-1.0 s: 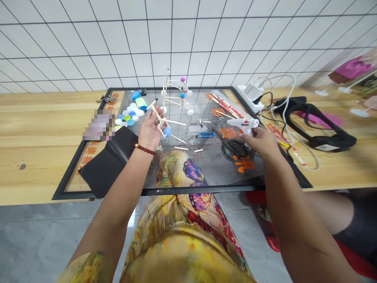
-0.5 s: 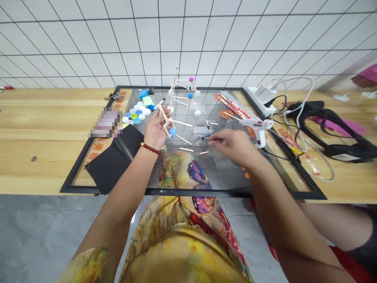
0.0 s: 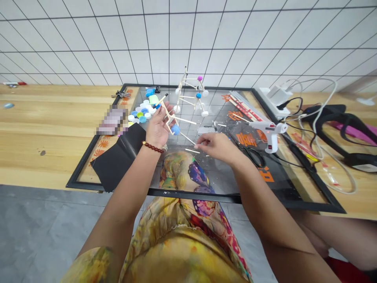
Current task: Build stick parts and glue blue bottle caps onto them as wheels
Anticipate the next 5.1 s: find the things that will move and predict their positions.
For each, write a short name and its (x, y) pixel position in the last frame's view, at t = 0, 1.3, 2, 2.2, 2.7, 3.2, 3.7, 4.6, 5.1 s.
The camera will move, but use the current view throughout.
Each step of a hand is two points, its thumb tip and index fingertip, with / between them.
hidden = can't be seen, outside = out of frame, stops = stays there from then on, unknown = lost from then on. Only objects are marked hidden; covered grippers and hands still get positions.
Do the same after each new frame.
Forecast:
stick frame with blue cap wheel: (171, 118) (181, 124) (183, 125) (184, 126) stops
long wooden stick: (188, 138) (218, 122) (212, 122) (212, 126) (213, 122) (217, 120) (220, 120) (203, 129) (203, 129)
left hand: (165, 104)/(167, 101) (181, 115)/(182, 111) (183, 117)/(185, 114) (186, 118)/(187, 115) (185, 118)/(187, 115) (184, 117)/(186, 114) (184, 117)/(186, 114) (187, 119)/(189, 116) (189, 119)/(189, 116)
right hand: (196, 147)/(197, 145) (209, 122)/(213, 121) (207, 123)/(209, 125) (206, 125)/(209, 127) (211, 121)/(212, 124) (218, 119)/(215, 124) (214, 118)/(217, 122) (199, 129)/(200, 132) (199, 129)/(200, 132)

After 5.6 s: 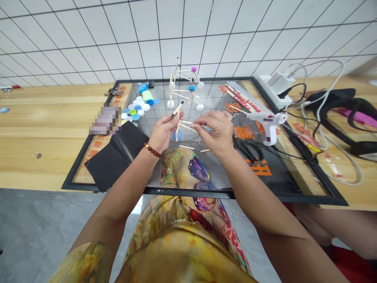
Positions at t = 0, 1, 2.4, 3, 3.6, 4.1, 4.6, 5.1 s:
left hand: (180, 116)/(182, 113) (184, 118)/(183, 115) (180, 115)/(180, 112) (183, 118)/(181, 114) (180, 117)/(180, 112) (179, 124)/(179, 119) stops
right hand: (191, 124)/(193, 126) (196, 120)/(195, 124) (198, 121)/(198, 120) (196, 123)/(195, 124) stops

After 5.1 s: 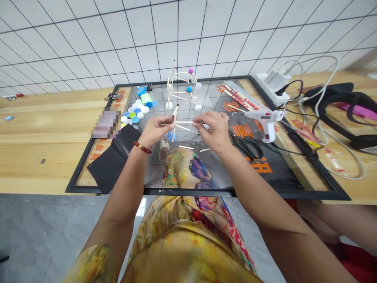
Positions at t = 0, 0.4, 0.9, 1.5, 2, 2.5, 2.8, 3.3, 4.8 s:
stick frame with blue cap wheel: (174, 125) (175, 125) (175, 126) (174, 125) (174, 124) (173, 123) (173, 125) (177, 126) (183, 127)
long wooden stick: (190, 123) (190, 123) (190, 123) (190, 123) (190, 122) (188, 121) (187, 114) hidden (190, 120)
right hand: (194, 122)/(192, 124) (194, 122)/(192, 124) (193, 122)/(192, 124) (192, 122)/(191, 119) (194, 122)/(192, 117) (192, 124)/(191, 118) (209, 110)/(198, 105) (189, 122)/(189, 128) (200, 116)/(203, 109)

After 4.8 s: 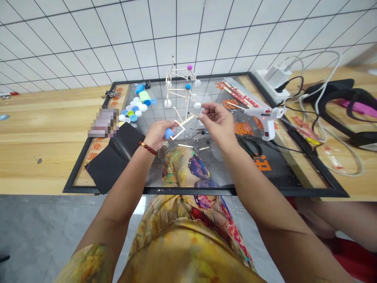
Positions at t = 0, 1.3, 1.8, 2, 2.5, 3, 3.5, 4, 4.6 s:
stick frame with blue cap wheel: (181, 126) (184, 121) (179, 124) (176, 122) (175, 123) (175, 122) (175, 122) (175, 123) (166, 119)
long wooden stick: (189, 118) (201, 113) (194, 120) (192, 114) (190, 116) (189, 116) (190, 117) (191, 118) hidden
left hand: (175, 121)/(177, 125) (184, 116)/(186, 119) (178, 113)/(177, 113) (177, 112)/(175, 114) (177, 114)/(176, 113) (176, 114)/(176, 112) (177, 114)/(176, 112) (178, 115)/(177, 114) (159, 109)/(160, 111)
right hand: (199, 114)/(202, 107) (184, 125)/(184, 128) (185, 126)/(184, 127) (198, 117)/(198, 115) (196, 115)/(198, 111) (192, 121)/(196, 114) (195, 119)/(197, 118) (195, 120)/(198, 119) (198, 112)/(198, 113)

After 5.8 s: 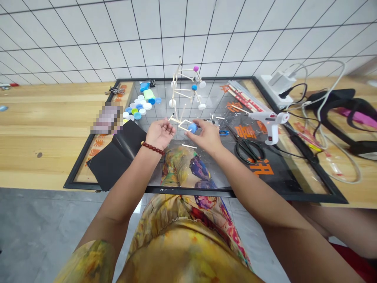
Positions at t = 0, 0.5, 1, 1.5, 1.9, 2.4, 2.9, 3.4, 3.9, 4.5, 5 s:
short wooden stick: (189, 146) (189, 146) (189, 146) (189, 146) (189, 146) (188, 140) (207, 106) (218, 98) (220, 101) (209, 110) (201, 115)
left hand: (168, 122)/(165, 117) (154, 117)/(148, 111) (150, 117)/(145, 111) (158, 117)/(152, 112) (159, 120)/(154, 112) (161, 117)/(157, 109) (162, 116)/(159, 108) (161, 118)/(157, 112) (160, 120)/(156, 113) (155, 118)/(149, 111) (153, 118)/(148, 111)
right hand: (185, 133)/(191, 122) (181, 137)/(189, 123) (188, 139)/(196, 122) (235, 116)/(230, 115) (204, 143)/(201, 145) (195, 142)/(194, 142) (206, 111)/(211, 111) (215, 102)/(217, 102) (215, 106)/(216, 108) (208, 114)/(209, 105) (200, 121)/(199, 112)

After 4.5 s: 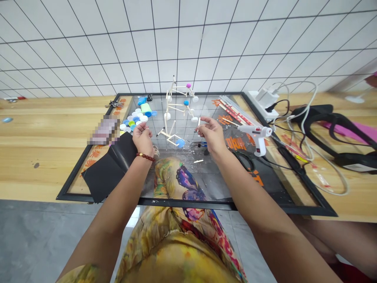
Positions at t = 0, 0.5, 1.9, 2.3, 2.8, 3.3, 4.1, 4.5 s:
short wooden stick: (199, 124) (192, 129) (186, 138) stops
right hand: (199, 128)/(200, 119) (192, 134)/(191, 125) (190, 141)/(187, 138) stops

